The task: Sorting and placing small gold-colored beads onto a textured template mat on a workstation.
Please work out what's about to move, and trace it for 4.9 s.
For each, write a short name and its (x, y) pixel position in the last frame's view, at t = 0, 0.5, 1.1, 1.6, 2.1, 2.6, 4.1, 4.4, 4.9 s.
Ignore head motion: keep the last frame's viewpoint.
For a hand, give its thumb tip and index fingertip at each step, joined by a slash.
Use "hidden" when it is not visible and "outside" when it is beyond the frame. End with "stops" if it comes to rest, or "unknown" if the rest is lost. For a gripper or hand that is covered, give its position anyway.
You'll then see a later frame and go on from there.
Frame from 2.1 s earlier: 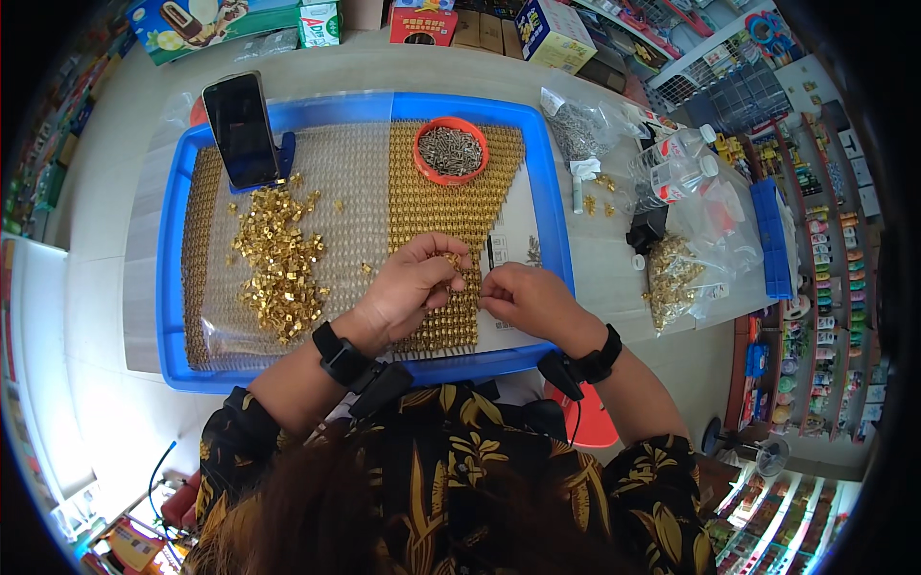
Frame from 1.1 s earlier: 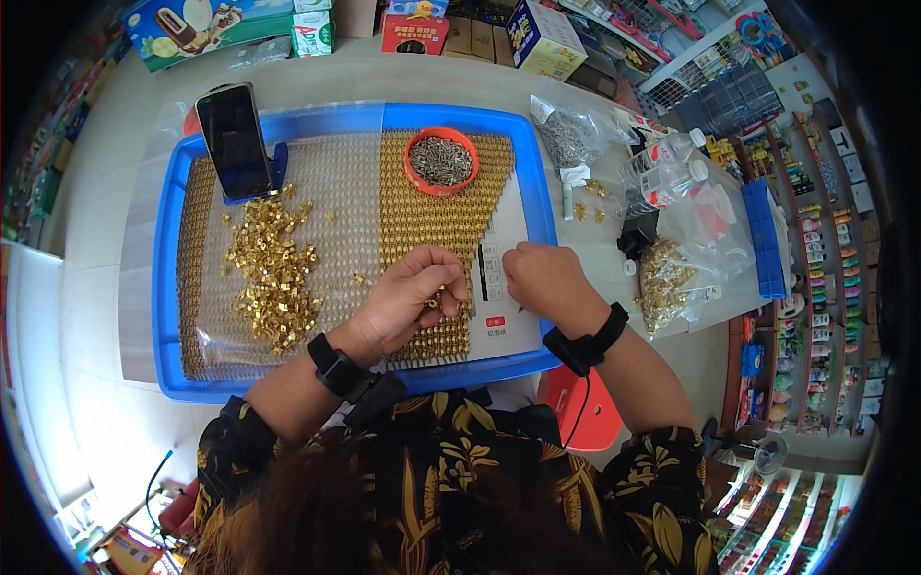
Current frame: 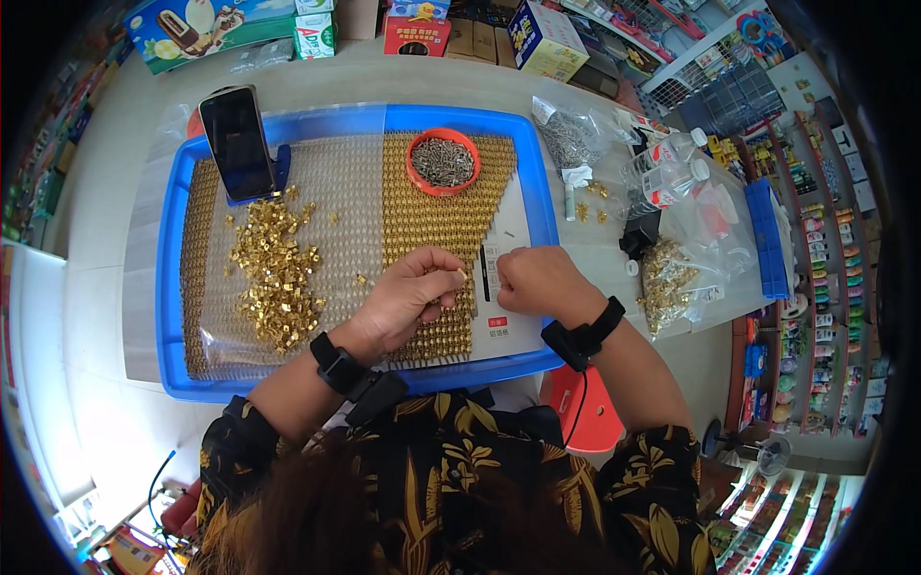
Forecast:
small gold bead: hidden hidden hidden hidden hidden (454, 261) (465, 276) (479, 268) (480, 280)
right hand: (513, 286)/(517, 281) (477, 281)/(474, 270) (476, 285)/(475, 273) (491, 277)/(491, 265) (484, 269)/(490, 260) (520, 251)/(523, 248) (474, 282)/(473, 271) (488, 283)/(489, 270) (489, 280)/(492, 271)

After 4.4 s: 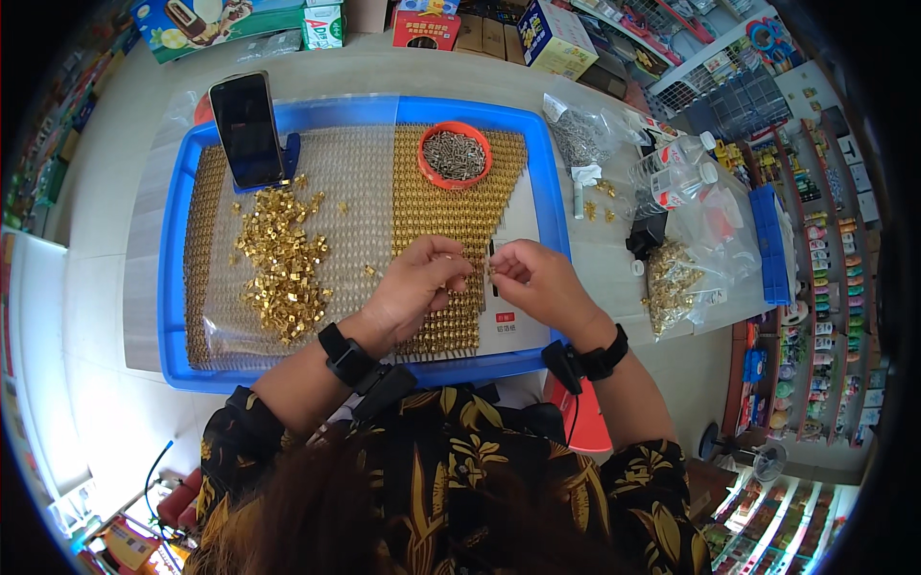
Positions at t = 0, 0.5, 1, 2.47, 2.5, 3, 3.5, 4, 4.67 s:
small gold bead: hidden hidden hidden (476, 271) (476, 271) (476, 267) (478, 268) (496, 287) (485, 282)

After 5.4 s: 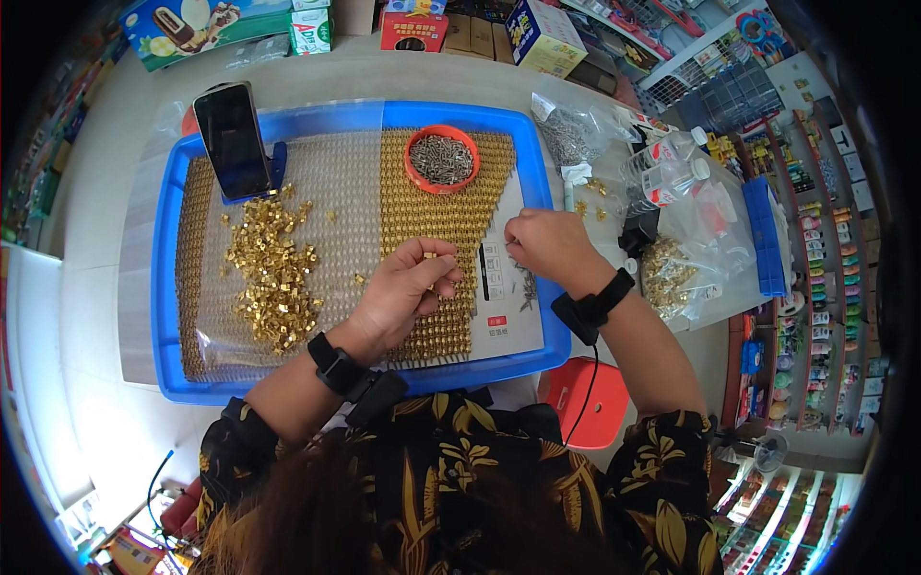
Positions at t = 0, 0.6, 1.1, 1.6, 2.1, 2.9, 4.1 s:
small gold bead: hidden hidden (460, 266) (466, 269) (471, 281) (477, 296) hidden
left hand: (449, 260)/(451, 253) (452, 265)/(452, 258) (455, 267)/(455, 261) (459, 273)/(464, 269) (461, 275)/(466, 271) (454, 263)/(467, 259) (457, 271)/(460, 269)
right hand: (520, 242)/(521, 241) (521, 246)/(523, 244) (506, 255)/(512, 251) (476, 278)/(474, 266) (481, 290)/(481, 276) (485, 301)/(492, 291) (506, 283)/(513, 278)

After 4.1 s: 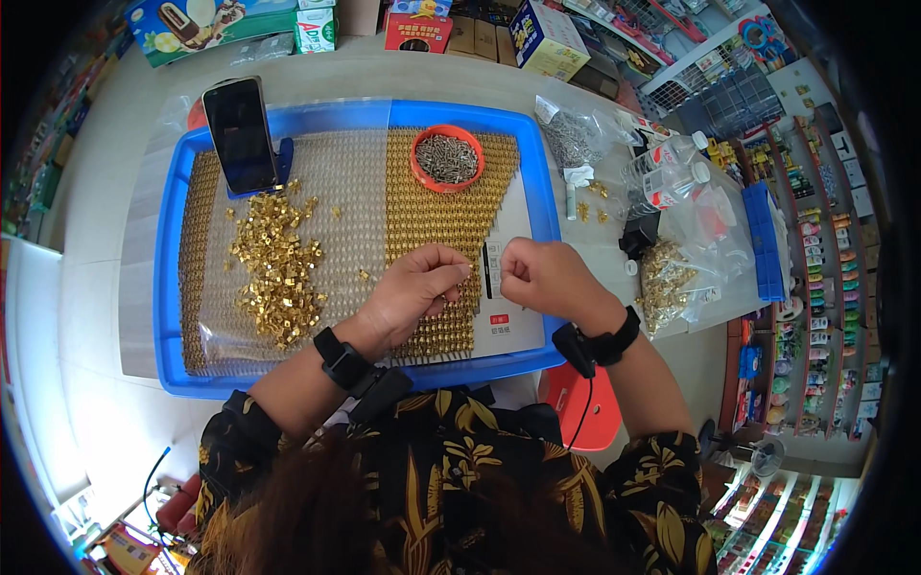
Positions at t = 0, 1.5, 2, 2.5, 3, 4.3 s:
small gold bead: (471, 267) (482, 253) (483, 255) (486, 262) (481, 268) hidden
left hand: (461, 269)/(465, 266) (447, 261)/(455, 254) (453, 265)/(457, 256) (450, 255)/(454, 257) (451, 253)/(456, 257) (457, 260)/(468, 256)
right hand: (510, 282)/(516, 277) (490, 259)/(494, 249) (490, 256)/(497, 249) (495, 264)/(500, 258) (495, 270)/(498, 264) (521, 257)/(526, 259)

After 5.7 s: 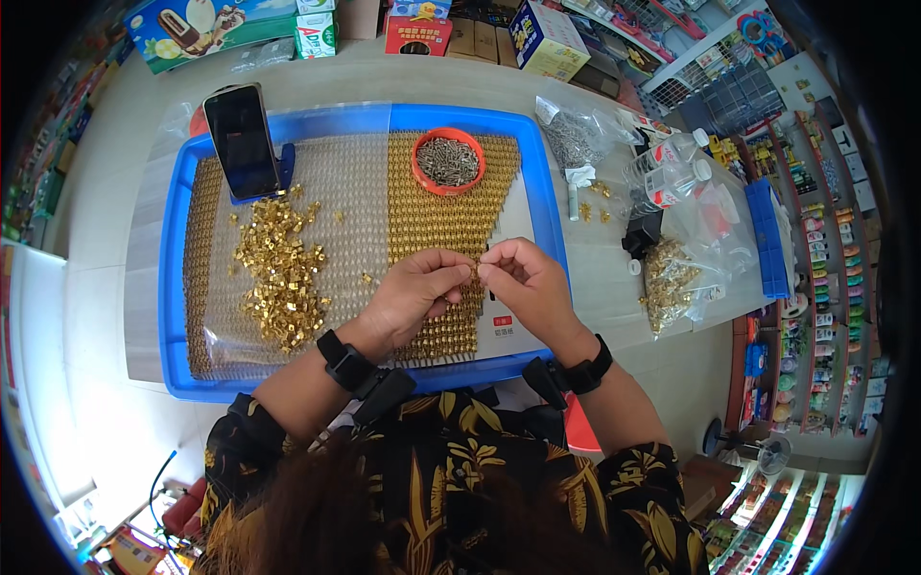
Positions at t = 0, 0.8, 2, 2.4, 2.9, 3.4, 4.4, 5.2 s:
small gold bead: (475, 267) (493, 272) hidden hidden hidden hidden hidden hidden
small gold bead: hidden hidden hidden hidden (466, 259) (471, 264) (494, 276) (486, 277)
left hand: (466, 269)/(471, 266) (447, 264)/(454, 253) (450, 254)/(458, 259) (454, 253)/(466, 256) (460, 262)/(462, 254) (465, 269)/(468, 265) (442, 260)/(453, 252) (445, 260)/(463, 249)
right hand: (483, 273)/(484, 263) (503, 273)/(503, 261) (530, 243)/(534, 242) (526, 245)/(529, 246) (515, 254)/(520, 251) (480, 270)/(480, 261) (504, 279)/(504, 269) (494, 278)/(500, 270)

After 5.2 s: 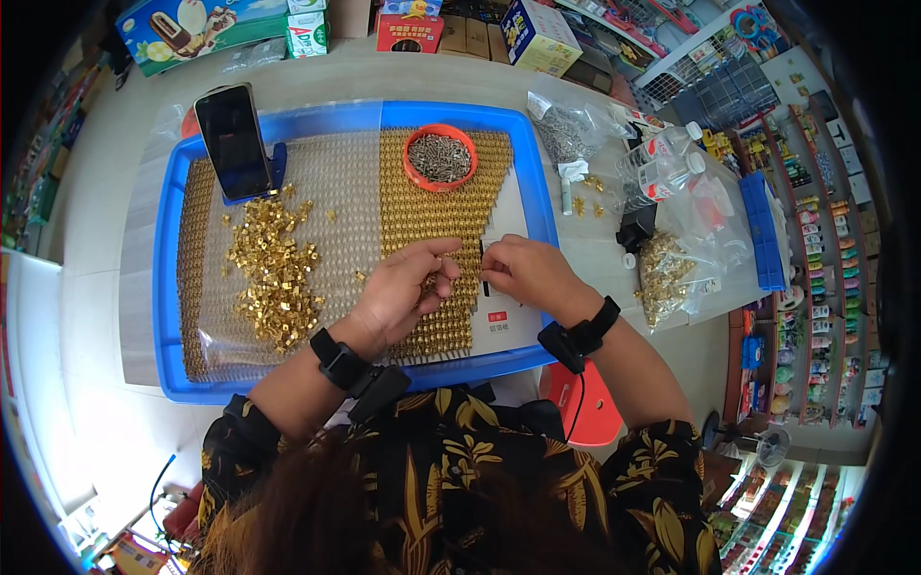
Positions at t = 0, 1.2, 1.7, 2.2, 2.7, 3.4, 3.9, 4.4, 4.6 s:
left hand: (439, 256)/(457, 246) (446, 254)/(451, 252) (469, 254)/(474, 254) (469, 258)/(476, 260) (464, 257)/(472, 261) (437, 234)/(455, 234) (446, 240)/(463, 240) (458, 250)/(474, 261) (458, 256)/(473, 264)
right hand: (489, 274)/(495, 267) (507, 253)/(513, 252) (492, 259)/(491, 248) (485, 260)/(486, 255) (478, 271)/(481, 258) (432, 313)/(428, 294) (488, 278)/(490, 262) (528, 290)/(532, 277) (525, 291)/(530, 278)

